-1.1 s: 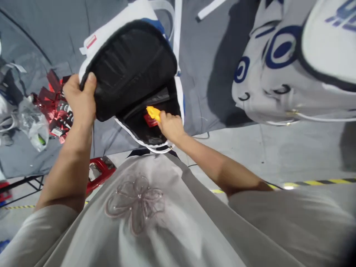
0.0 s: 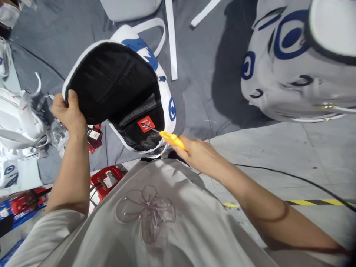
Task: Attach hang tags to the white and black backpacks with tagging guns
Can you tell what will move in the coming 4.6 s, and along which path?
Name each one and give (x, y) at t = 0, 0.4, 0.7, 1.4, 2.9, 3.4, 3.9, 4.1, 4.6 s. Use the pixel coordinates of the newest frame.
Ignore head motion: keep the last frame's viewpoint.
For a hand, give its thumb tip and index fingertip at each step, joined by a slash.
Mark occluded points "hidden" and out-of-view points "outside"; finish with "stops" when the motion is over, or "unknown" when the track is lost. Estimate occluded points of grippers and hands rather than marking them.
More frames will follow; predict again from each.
orange air gun with metal nozzle: (172, 140) (176, 156) (225, 137) (210, 133) outside outside (173, 107) (142, 107) (125, 96)
white backpack with blue shark mouth: (131, 89) (130, 89) (151, 113) (150, 133) outside outside stops
white backpack with blue shark mouth: hidden hidden hidden hidden hidden (149, 9) (112, 102) (122, 101) (125, 118)
left hand: (71, 90)/(69, 105) (78, 98)/(78, 110) (143, 141)/(138, 113) (96, 122)/(107, 121) outside (109, 81)/(122, 86) (100, 128)/(88, 127) (113, 124)/(102, 123) (115, 139)/(115, 133)
right hand: (173, 147)/(177, 145) (179, 159)/(181, 161) (209, 141)/(205, 140) (199, 135)/(197, 142) (354, 112)/(346, 117) (347, 51)/(307, 56) (164, 112)/(170, 118) (136, 108)/(151, 120) (114, 94)/(137, 101)

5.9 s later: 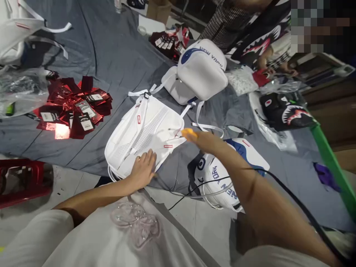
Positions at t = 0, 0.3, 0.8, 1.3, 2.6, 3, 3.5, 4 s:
orange air gun with metal nozzle: (189, 135) (197, 170) (183, 158) (183, 186) (168, 175) (169, 179) (163, 182) (168, 182)
white backpack with blue shark mouth: (144, 137) (145, 138) (148, 139) (150, 139) (160, 142) (160, 142) (157, 142) (157, 144)
left hand: (153, 170)/(154, 153) (144, 154)/(147, 153) (146, 155)/(147, 151) (122, 148)/(118, 140) (130, 142)/(145, 151) (133, 144)/(144, 149) (136, 144)/(143, 145) (131, 140)/(144, 145)
right hand: (188, 132)/(193, 139) (197, 170)/(199, 182) (185, 158)/(185, 162) (181, 191)/(179, 191) (167, 177)/(169, 180) (167, 182)/(169, 185) (161, 185)/(163, 186) (165, 186)/(168, 188)

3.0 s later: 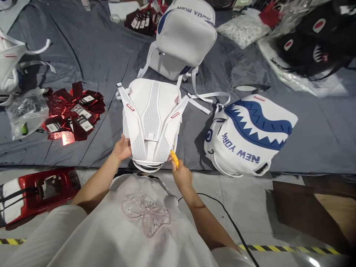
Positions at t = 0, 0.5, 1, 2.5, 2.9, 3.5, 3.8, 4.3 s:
orange air gun with metal nozzle: (174, 158) (168, 162) (175, 161) (167, 180) (177, 186) (175, 176) (174, 173) (178, 177)
white backpack with blue shark mouth: (152, 122) (150, 123) (150, 125) (151, 125) (153, 124) (153, 122) (152, 136) (152, 134)
left hand: (125, 130)/(140, 134) (129, 130)/(137, 131) (123, 127)/(139, 130) (145, 164)/(157, 151) (152, 151)/(161, 134) (153, 172)/(156, 160) (131, 158)/(137, 142) (129, 158)/(142, 145)
right hand: (171, 161)/(175, 164) (167, 165)/(170, 166) (172, 166)/(176, 168) (166, 184)/(167, 185) (178, 191)/(171, 192) unknown

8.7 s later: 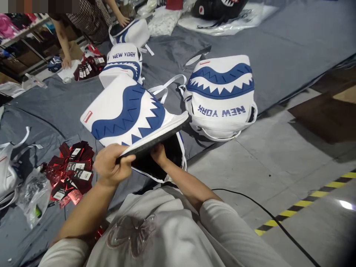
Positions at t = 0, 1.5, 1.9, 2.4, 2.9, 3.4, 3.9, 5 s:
orange air gun with metal nozzle: hidden (154, 141) (150, 142) (155, 138) (149, 142) (165, 141) (157, 141) (189, 141)
white backpack with blue shark mouth: (133, 126) (140, 136) (140, 137) (141, 135) (143, 139) (144, 136) (142, 138) (139, 140)
left hand: (130, 152)/(128, 151) (135, 142)/(133, 134) (160, 166)/(163, 159) (174, 165)/(172, 165) (171, 185)/(174, 174) (170, 171)/(167, 171) (182, 188)/(176, 175) (133, 142)/(123, 130)
right hand: (148, 146)/(149, 144) (157, 150)/(162, 143) (155, 146)/(157, 141) (163, 143)/(162, 137) (150, 146)/(155, 140) (146, 121)/(155, 123) (148, 118)/(155, 119) (190, 151)/(196, 150)

